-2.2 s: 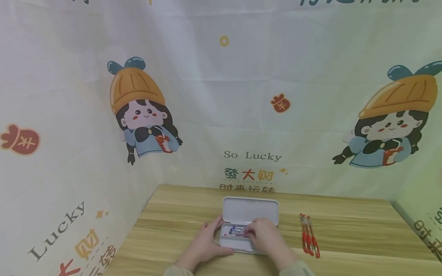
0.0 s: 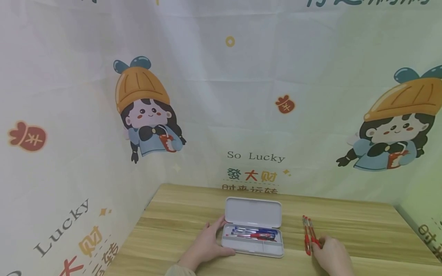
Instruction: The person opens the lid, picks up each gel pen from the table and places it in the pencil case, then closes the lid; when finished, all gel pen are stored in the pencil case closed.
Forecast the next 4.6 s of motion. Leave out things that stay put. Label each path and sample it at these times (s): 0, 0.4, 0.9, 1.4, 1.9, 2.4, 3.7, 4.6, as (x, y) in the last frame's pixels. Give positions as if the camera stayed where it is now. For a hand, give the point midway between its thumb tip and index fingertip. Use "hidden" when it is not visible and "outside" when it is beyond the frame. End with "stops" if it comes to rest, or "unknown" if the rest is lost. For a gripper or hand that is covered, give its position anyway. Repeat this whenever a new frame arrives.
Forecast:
red gel pen: (314, 237) (314, 237) (316, 236) (305, 225) (281, 217) (259, 226) (252, 231) (252, 232)
right hand: (304, 236) (303, 237) (306, 233) (294, 223) (272, 214) (254, 222) (254, 219) (284, 218)

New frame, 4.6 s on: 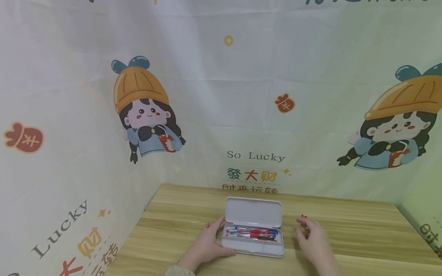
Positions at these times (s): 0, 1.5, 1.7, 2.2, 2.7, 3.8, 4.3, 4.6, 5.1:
red gel pen: hidden (314, 235) (316, 235) (306, 222) (284, 213) (253, 224) (252, 227) stops
right hand: (285, 217) (304, 231) (304, 230) (294, 217) (274, 210) (246, 219) (247, 219) (258, 215) (279, 215)

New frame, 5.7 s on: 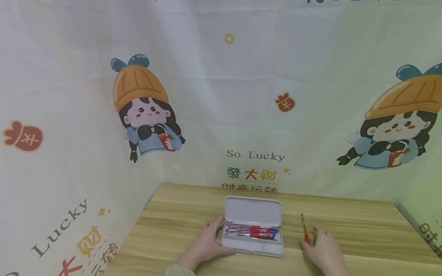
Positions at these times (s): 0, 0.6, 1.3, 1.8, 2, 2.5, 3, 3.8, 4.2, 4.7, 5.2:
red gel pen: (306, 234) (307, 232) (297, 215) (267, 210) (258, 217) (252, 225) stops
right hand: (296, 226) (299, 232) (289, 216) (264, 210) (256, 214) (249, 221) (249, 219) (257, 193) (259, 191) (260, 198) (260, 213)

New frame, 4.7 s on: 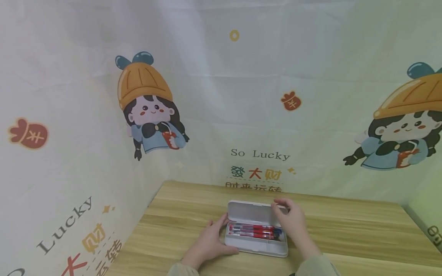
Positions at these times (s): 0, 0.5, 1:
right hand: (264, 198) (264, 213) unknown

